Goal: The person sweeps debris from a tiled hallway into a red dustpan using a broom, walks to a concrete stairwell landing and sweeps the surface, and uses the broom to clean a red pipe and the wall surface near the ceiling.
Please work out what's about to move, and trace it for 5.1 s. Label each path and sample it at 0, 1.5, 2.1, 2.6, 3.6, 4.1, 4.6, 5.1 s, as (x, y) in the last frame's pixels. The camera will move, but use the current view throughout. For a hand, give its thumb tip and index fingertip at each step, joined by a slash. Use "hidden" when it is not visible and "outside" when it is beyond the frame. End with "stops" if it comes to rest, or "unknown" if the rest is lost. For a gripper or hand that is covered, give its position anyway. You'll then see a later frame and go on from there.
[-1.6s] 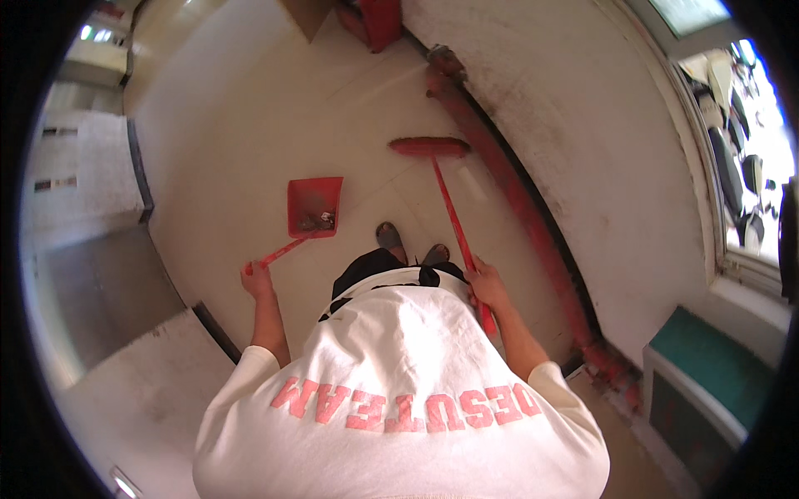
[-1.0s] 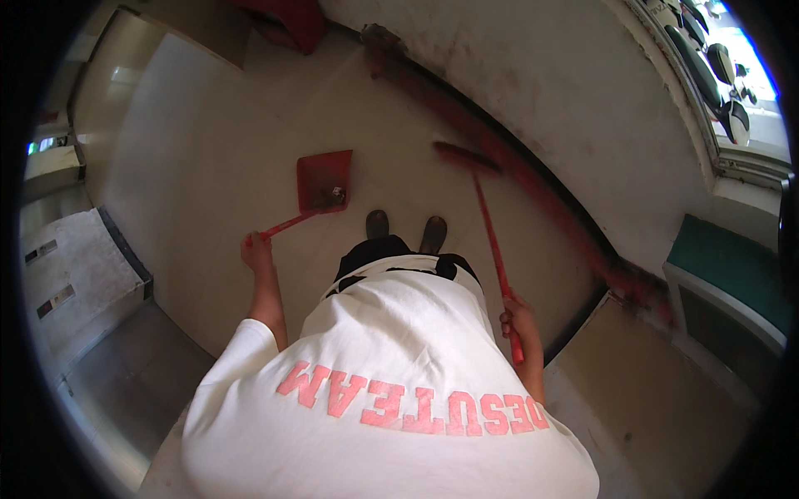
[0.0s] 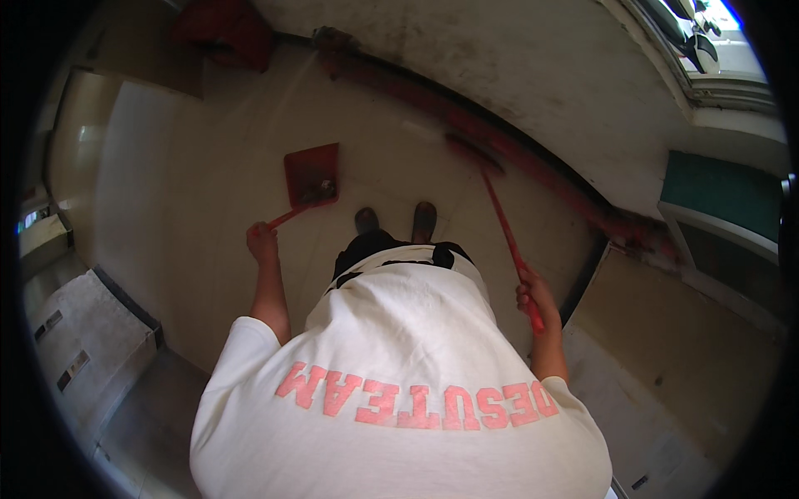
red broom: (502, 220) (453, 190) (477, 208) (418, 173) (440, 189) (391, 168) (500, 217) (578, 258)
red long-handled dustpan: (312, 181) (308, 180) (307, 181) (302, 182) (298, 179) (312, 179) (333, 181) (393, 182)
left hand: (262, 222)/(264, 222) (265, 210)/(266, 210) (266, 211)/(267, 212) (270, 211)/(269, 210) (271, 206)/(271, 206) (269, 210)/(270, 211) (278, 217)/(279, 223) (311, 205)/(316, 207)
right hand: (522, 271)/(519, 261) (467, 231)/(463, 220) (507, 258)/(503, 246) (443, 213)/(439, 200) (472, 248)/(473, 232) (409, 212)/(408, 197) (517, 276)/(516, 257) (575, 289)/(575, 272)

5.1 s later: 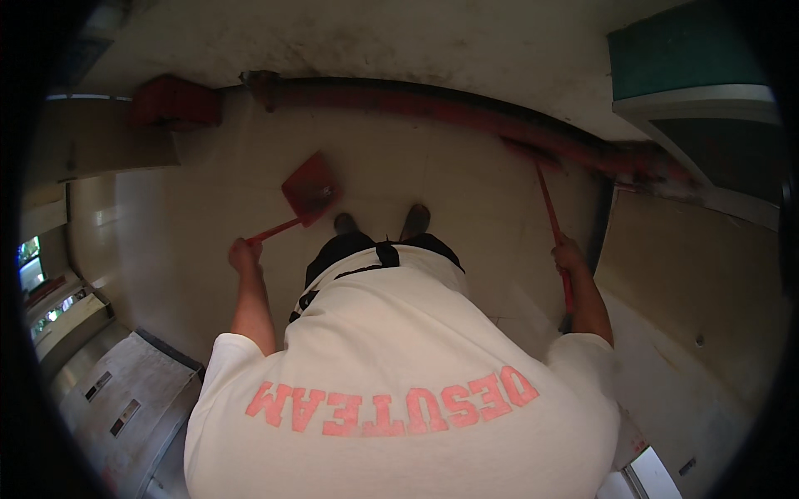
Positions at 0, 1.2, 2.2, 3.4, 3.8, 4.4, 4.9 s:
red broom: (552, 212) (487, 183) (497, 196) (472, 192) (544, 208) (390, 188) (443, 194)
red long-handled dustpan: (311, 193) (314, 179) (315, 177) (313, 179) (313, 179) (311, 179) (307, 176)
left hand: (242, 238)/(247, 239) (262, 217)/(261, 220) (278, 226)/(270, 218) (267, 206)/(264, 211) (272, 215)/(270, 215) (255, 212)/(259, 214) (254, 203)/(259, 208)
right hand: (556, 250)/(555, 229) (529, 237)/(517, 208) (539, 259)/(528, 229) (519, 256)/(509, 226) (555, 254)/(553, 229) (435, 237)/(422, 210) (475, 255)/(471, 223)

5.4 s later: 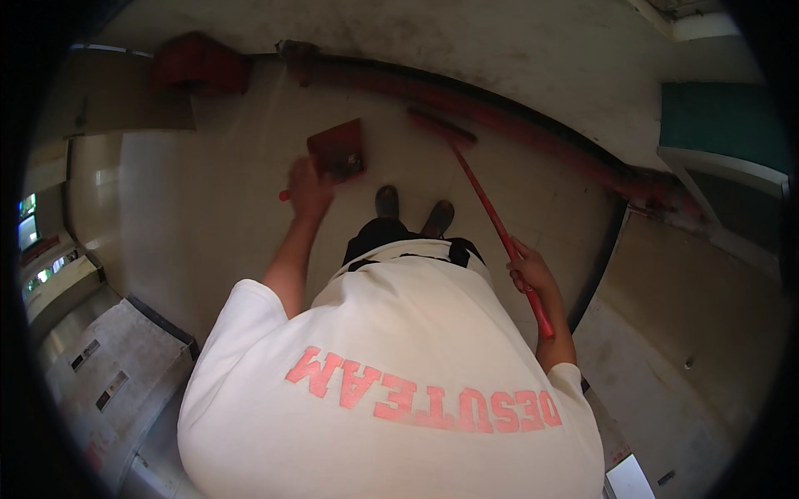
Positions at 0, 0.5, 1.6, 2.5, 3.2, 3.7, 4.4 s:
red broom: (482, 197) (451, 171) (485, 167) (501, 170) (480, 155) (472, 153) (458, 146)
left hand: (327, 174)/(313, 156) (457, 184)/(460, 194) (498, 199)/(496, 196) (511, 194)/(510, 196) (491, 180)/(490, 186) (470, 160)/(470, 163) (457, 152)/(458, 155)
right hand: (509, 266)/(509, 237) (474, 235)/(469, 204) (580, 256)/(574, 251) (590, 260)/(582, 256) (571, 246)/(563, 236) (540, 226)/(532, 217) (525, 198)/(514, 194)

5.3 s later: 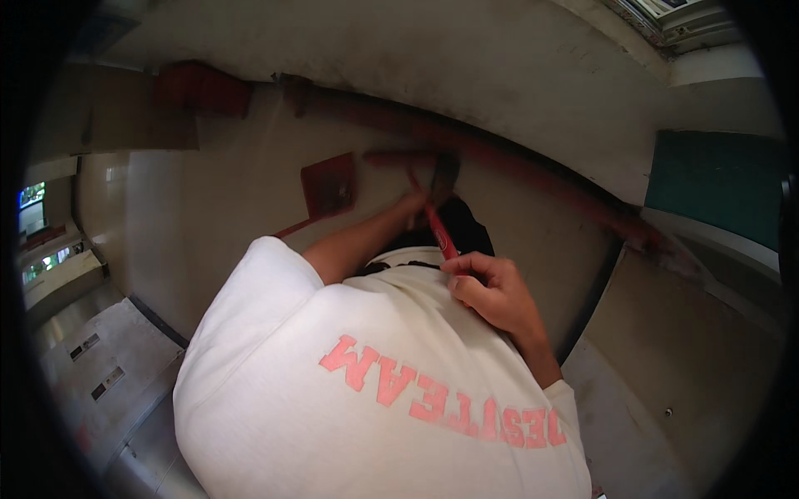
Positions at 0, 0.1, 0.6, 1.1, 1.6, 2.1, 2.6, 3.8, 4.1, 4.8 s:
red broom: (429, 211) (427, 207) (425, 211) (434, 226) (448, 245) (508, 265) (542, 283) (556, 247) (557, 241) (557, 253)
left hand: (432, 191)/(431, 199) (432, 193)/(432, 199) (429, 194)/(428, 201) (432, 203)/(433, 210) (446, 224)/(443, 229) (487, 238)/(484, 244) (520, 252)/(517, 259) (545, 227)/(539, 239) (543, 222)/(542, 233) (549, 235)/(541, 247)
right hand: (457, 280)/(449, 270) (458, 279)/(449, 271) (452, 283)/(443, 274) (465, 303)/(456, 292) (488, 334)/(477, 321) (557, 353)/(561, 334) (578, 360)/(586, 350) (597, 321)/(602, 313) (599, 312)/(605, 304) (600, 323)/(605, 316)

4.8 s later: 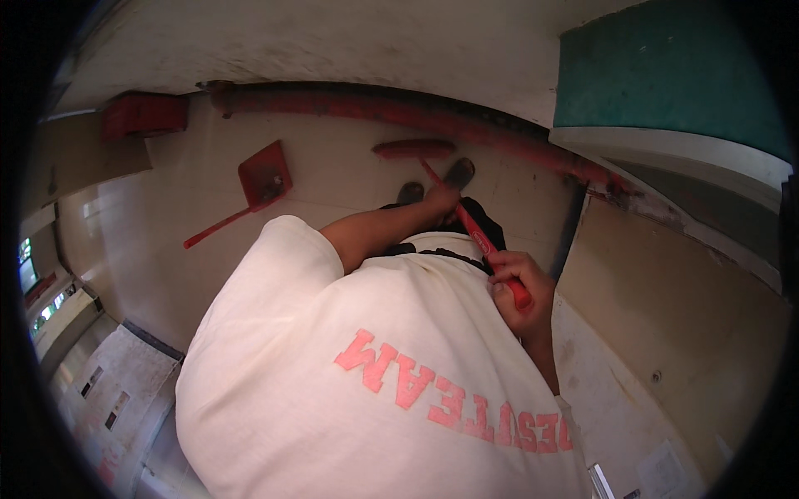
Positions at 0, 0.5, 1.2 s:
red broom: (457, 206) (461, 204) (466, 187)
left hand: (466, 187)/(458, 202) (466, 192)/(463, 197) (470, 169)/(464, 177)
right hand: (501, 287)/(504, 277) (509, 266)/(510, 260) (516, 239)/(516, 231)

